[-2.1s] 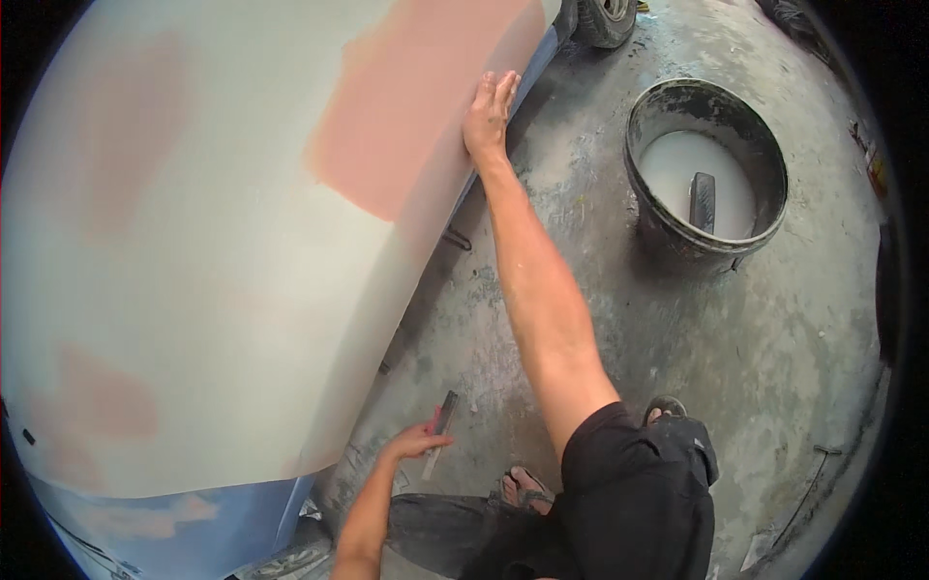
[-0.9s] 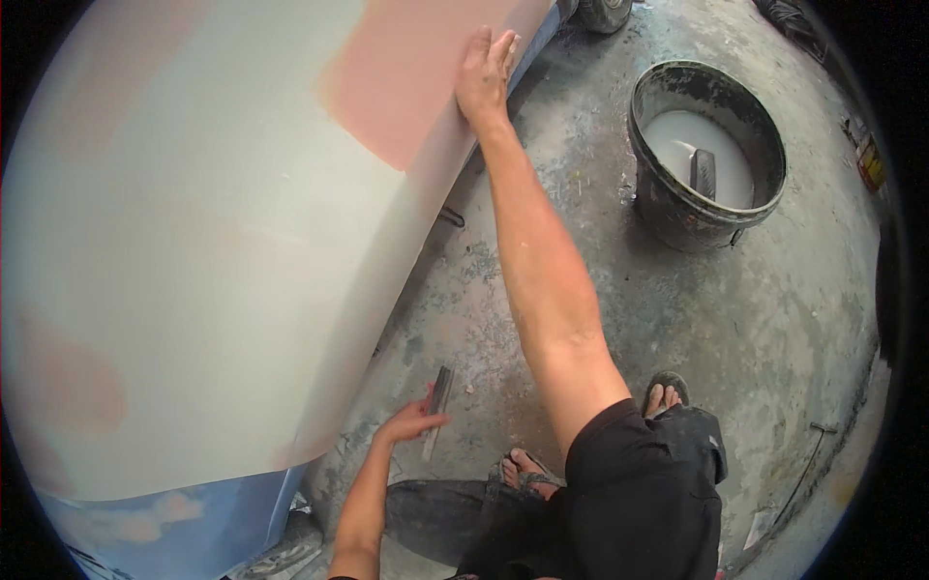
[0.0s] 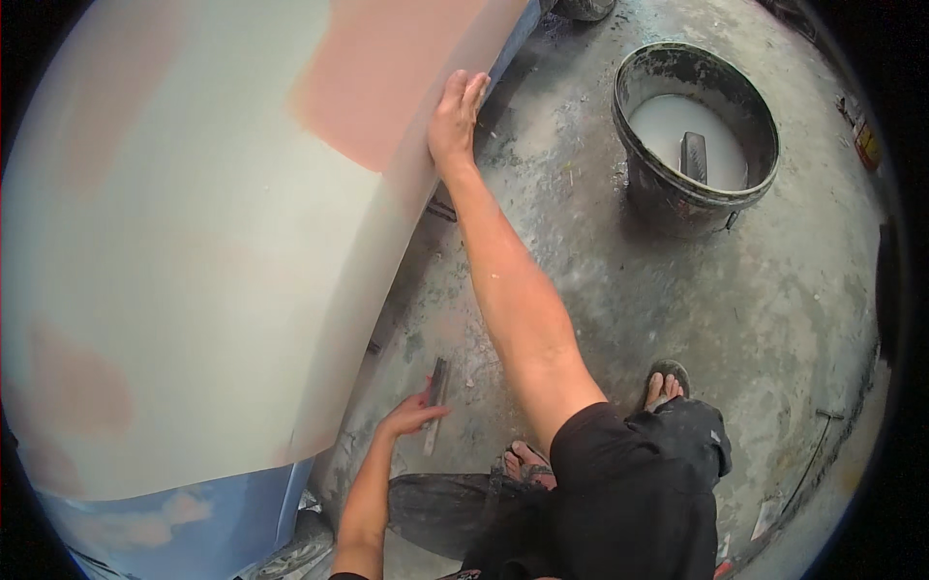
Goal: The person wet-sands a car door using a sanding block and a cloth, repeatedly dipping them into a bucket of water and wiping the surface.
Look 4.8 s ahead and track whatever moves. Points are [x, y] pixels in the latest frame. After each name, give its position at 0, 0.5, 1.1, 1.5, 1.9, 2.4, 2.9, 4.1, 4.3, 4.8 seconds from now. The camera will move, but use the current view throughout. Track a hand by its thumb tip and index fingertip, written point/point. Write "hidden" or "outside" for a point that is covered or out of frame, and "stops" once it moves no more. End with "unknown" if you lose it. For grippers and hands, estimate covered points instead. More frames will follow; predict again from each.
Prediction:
sanding block wrapped in sandpaper: [437, 387] [433, 369] [440, 310] [493, 231] [425, 128] [459, 53] [423, 88] [386, 139] [460, 46] [424, 71]
pink cloth: [427, 391] [428, 370] [430, 336] [465, 261] [206, 124] [169, 85] [244, 18] outside outside outside
left hand: [448, 408]/[441, 407] [443, 410]/[438, 393] [462, 347]/[450, 328] [464, 291]/[457, 267] [186, 151]/[226, 105] [150, 96]/[154, 67] [229, 12]/[228, 1] outside unknown
right hand: [447, 80]/[481, 78] [363, 280]/[409, 236] [437, 313]/[451, 294] [518, 209]/[494, 205] [396, 143]/[441, 115] [415, 70]/[458, 44] [385, 119]/[430, 74] [359, 173]/[392, 113] [410, 76]/[453, 34] [378, 108]/[421, 56]

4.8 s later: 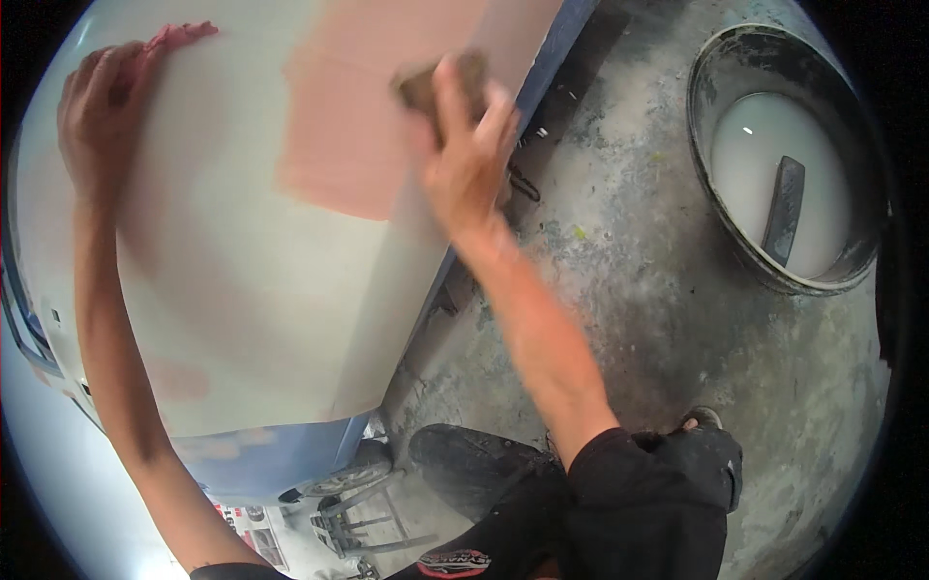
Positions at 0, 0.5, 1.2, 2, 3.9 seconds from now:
sanding block wrapped in sandpaper: [440, 91] [440, 102] [442, 152] [399, 201] [459, 151]
right hand: [401, 137]/[427, 80] [422, 126]/[450, 76] [418, 178]/[445, 131] [383, 205]/[398, 158] [435, 179]/[468, 135]

